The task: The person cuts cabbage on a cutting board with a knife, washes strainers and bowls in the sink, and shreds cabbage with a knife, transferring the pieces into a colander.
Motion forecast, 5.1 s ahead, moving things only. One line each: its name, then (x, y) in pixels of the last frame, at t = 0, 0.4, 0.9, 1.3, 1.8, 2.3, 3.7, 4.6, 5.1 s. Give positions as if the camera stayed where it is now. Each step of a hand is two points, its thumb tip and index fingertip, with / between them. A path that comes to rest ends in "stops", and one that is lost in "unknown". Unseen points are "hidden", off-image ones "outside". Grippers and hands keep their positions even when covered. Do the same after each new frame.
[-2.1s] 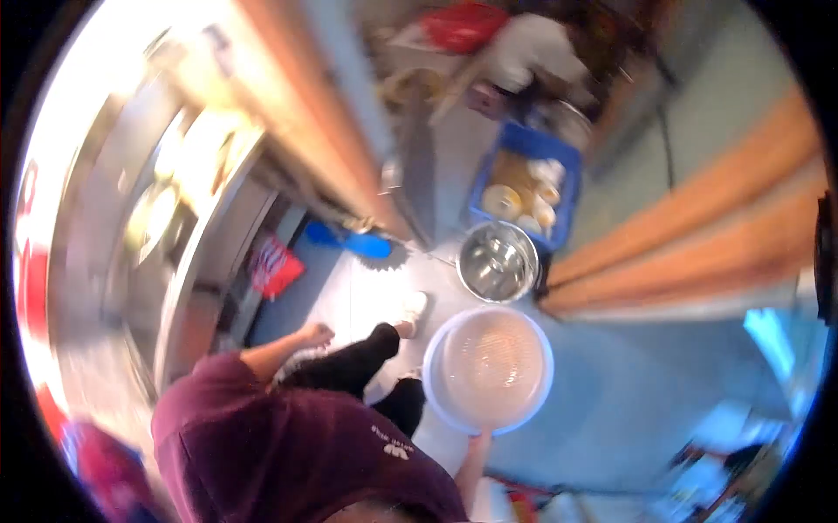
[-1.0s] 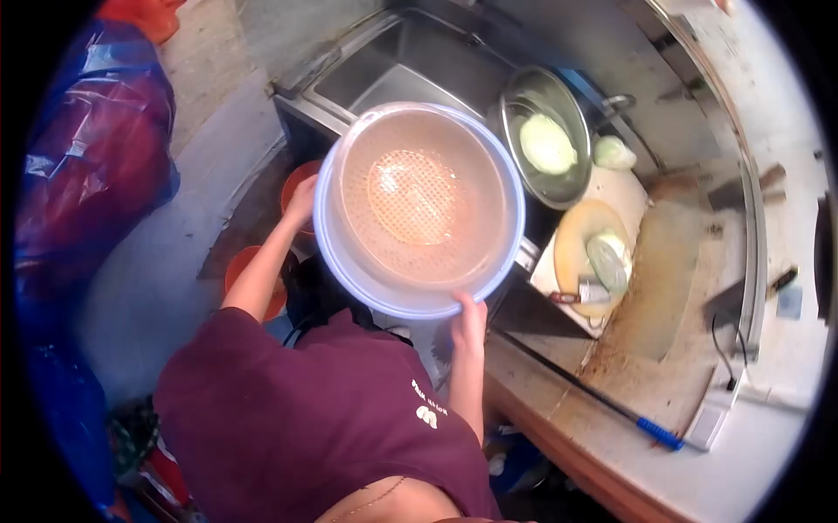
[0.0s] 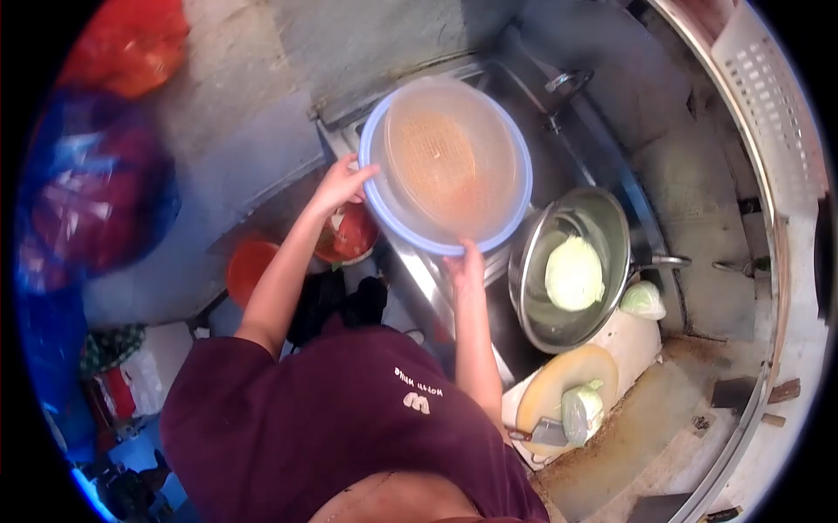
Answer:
light blue plastic basin: (445, 167) (457, 79) (458, 78) (491, 107) stops
beige plastic colander: (448, 157) (467, 162) (472, 168) (473, 182) (481, 151) (507, 138) (496, 122) (502, 157) (498, 121)
left hand: (377, 165)/(362, 159) (417, 151)/(413, 149) (431, 165)/(422, 151) (438, 213)/(441, 212) (490, 179)/(488, 180) (514, 115)/(518, 122) (525, 137)/(518, 132) (500, 154)/(496, 154) (516, 139)/(515, 137)
right hand: (461, 235)/(461, 233) (504, 192)/(510, 196) (569, 140)/(547, 140) (566, 135)/(558, 133) (499, 120)/(498, 116) (508, 118)/(516, 112) (524, 153)/(523, 148) (514, 189)/(518, 187) (519, 152)/(523, 147)

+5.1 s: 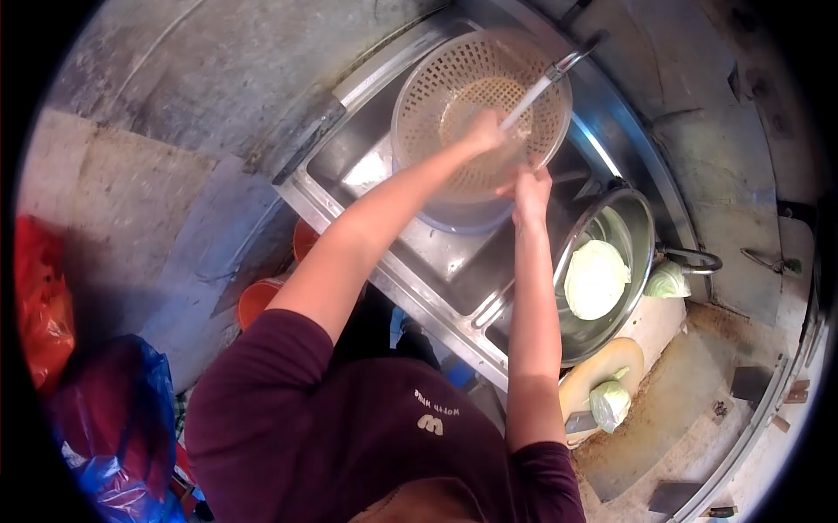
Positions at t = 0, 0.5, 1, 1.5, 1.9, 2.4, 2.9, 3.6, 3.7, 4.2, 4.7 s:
beige plastic colander: (482, 115) (478, 145) (472, 152) (449, 148) (448, 146) (445, 148) (450, 152) (464, 159) (460, 160) (483, 148) (452, 112)
left hand: (510, 131)/(508, 127) (517, 129)/(515, 135) (455, 127)/(464, 136) (416, 120)/(428, 128) (417, 121)/(427, 128) (406, 124)/(418, 132) (410, 126)/(422, 136) (447, 150)/(455, 160) (443, 151)/(450, 161) (515, 119)/(514, 120) (443, 96)/(449, 109)
right hand: (520, 166)/(523, 150) (480, 181)/(495, 161) (514, 128)/(508, 123) (473, 133)/(476, 131) (472, 138)/(476, 138) (470, 141)/(470, 142) (487, 143)/(491, 148) (494, 111)/(499, 114) (498, 115)/(503, 117) (537, 103)/(544, 107) (552, 104)/(559, 104)

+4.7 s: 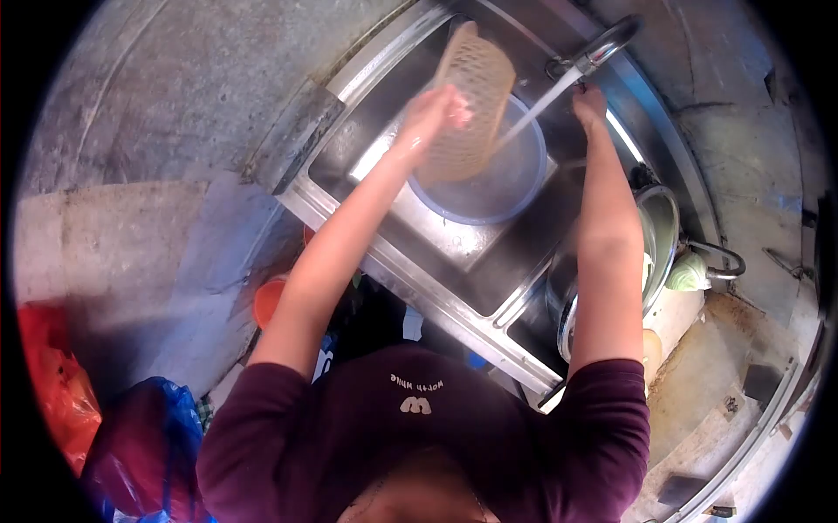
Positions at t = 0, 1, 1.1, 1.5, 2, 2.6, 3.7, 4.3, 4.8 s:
light blue plastic basin: (479, 160) (519, 136) (519, 114) (514, 151) (520, 235) (677, 433) hidden hidden hidden
beige plastic colander: (465, 105) (363, 135) (359, 143) (355, 178) (490, 226) (670, 424) hidden hidden hidden
left hand: (454, 88)/(462, 101) (302, 148)/(332, 161) (297, 158)/(328, 168) (290, 191)/(324, 196) (450, 386)/(442, 355) (369, 274)/(384, 271) (374, 279)/(368, 268) (638, 348)/(643, 334) (637, 267)/(615, 248)
right hand: (572, 86)/(580, 86) (507, 159)/(517, 161) (507, 169)/(515, 173) (516, 166)/(515, 168) (589, 298)/(596, 277) (642, 501)/(651, 482) (722, 478)/(733, 463) (598, 436)/(598, 434) (584, 435)/(582, 431)

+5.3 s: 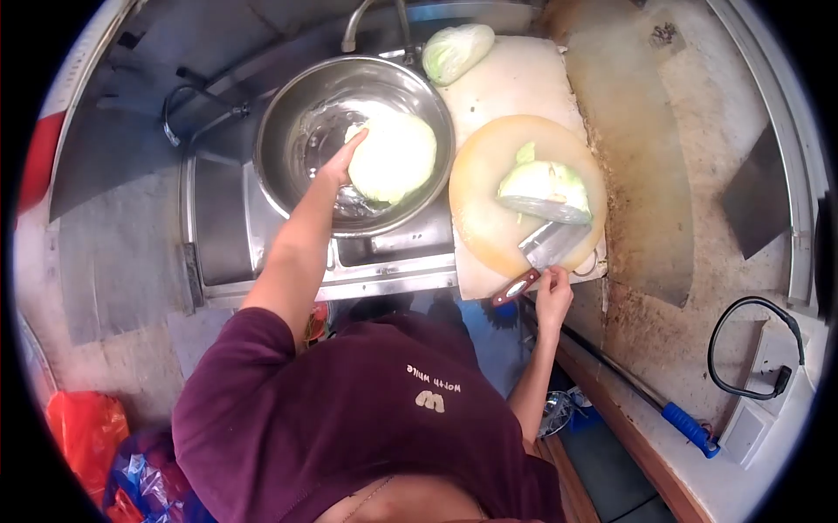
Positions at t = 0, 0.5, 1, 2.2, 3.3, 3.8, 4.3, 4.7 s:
cleaver with wooden handle: (545, 251) (546, 251) (578, 264) (529, 186) (556, 177) (549, 167) (538, 157) (560, 169)
large cabbage half: (392, 156) (519, 86) (512, 82) stops
cabbage wedge: (545, 191) (545, 191) (552, 191) (537, 184) (519, 176) (516, 173) (522, 168) (545, 175)
left hand: (366, 129)/(381, 137) (492, 66)/(496, 75) (533, 210)/(537, 157) (515, 203)/(510, 153) (502, 191)/(512, 149) (506, 189)/(508, 150) (497, 187)/(487, 140) (545, 194)/(544, 160)
right hand: (547, 267)/(550, 268) (522, 272)/(562, 267) (550, 305)/(561, 297) (523, 226)/(526, 224) (533, 209)/(532, 212) (530, 200)/(531, 203) (513, 195)/(512, 195) (553, 202)/(548, 206)

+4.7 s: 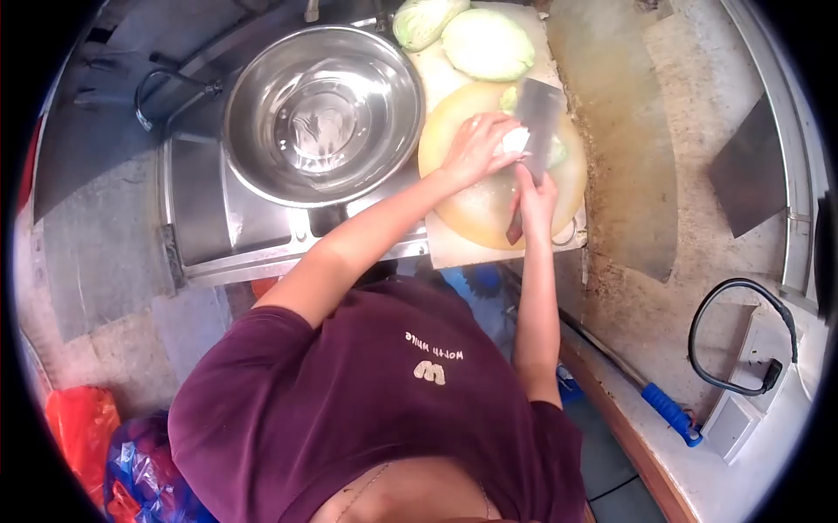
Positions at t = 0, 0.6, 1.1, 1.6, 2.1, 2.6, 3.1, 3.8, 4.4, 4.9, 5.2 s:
cleaver with wooden handle: (534, 133) (575, 191) (562, 174) (542, 153) (562, 219) (545, 226) (531, 210) (534, 186) (513, 145) (509, 129) (508, 146)
cabbage wedge: (521, 141) (516, 146) (516, 146) (516, 146) (516, 146) (519, 147) (505, 150) (499, 166) stops
left hand: (517, 159)/(516, 124) (504, 227)/(517, 207) (322, 299)/(331, 298) (235, 286)/(243, 276) (336, 121)/(318, 97) (503, 147)/(512, 94) (502, 143)/(485, 108) (488, 145)/(466, 122) (493, 147)/(478, 119) (494, 147)/(479, 116) (493, 152)/(477, 122)
right hand: (526, 167)/(522, 171) (561, 212)/(555, 214) (544, 200)/(540, 208) (529, 183)/(525, 199) (544, 242)/(535, 253) (527, 254)/(521, 258) (521, 237)/(515, 247) (526, 228)/(523, 239) (511, 176)/(513, 187) (515, 146)/(510, 164) (505, 166)/(503, 182)

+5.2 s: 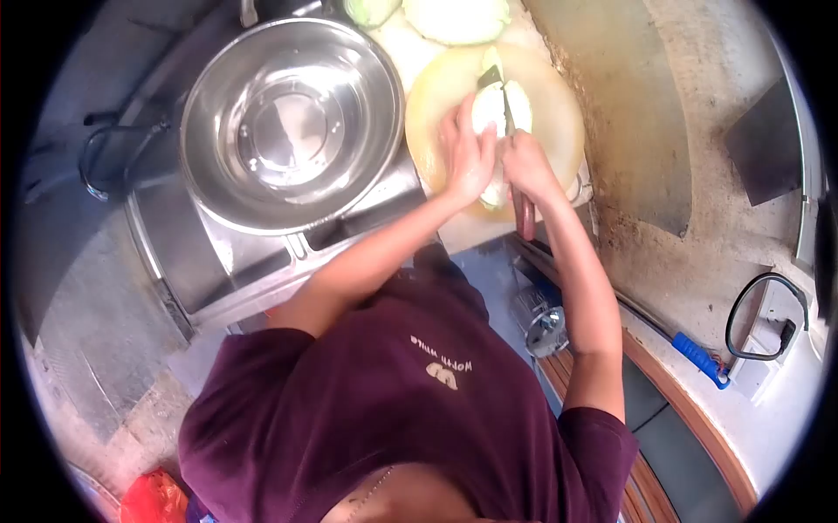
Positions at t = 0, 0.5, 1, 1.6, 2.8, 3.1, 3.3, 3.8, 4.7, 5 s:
cleaver with wooden handle: (507, 118) (512, 161) (490, 143) (509, 128) (527, 157) (510, 150) (485, 141) (487, 111) (470, 116) (493, 143)
cabbage wedge: (498, 131) (499, 131) (471, 108) (487, 102) (469, 120) (468, 148) (466, 151) (467, 149) (462, 161) (468, 159)
left hand: (493, 129)/(469, 98) (496, 118)/(475, 86) (465, 85)/(445, 68) (478, 76)/(463, 61) (484, 120)/(461, 86) (478, 151)/(464, 111) (476, 148)/(471, 127) (476, 152)/(479, 135) (478, 146)/(477, 135) (480, 142)/(477, 132)
right hand: (508, 141)/(507, 157) (509, 190)/(507, 203) (486, 188)/(498, 184) (509, 168)/(517, 169) (536, 197)/(532, 192) (518, 188)/(519, 175) (522, 189)/(521, 183) (517, 155)/(516, 153) (503, 151)/(501, 150) (526, 183)/(524, 182)

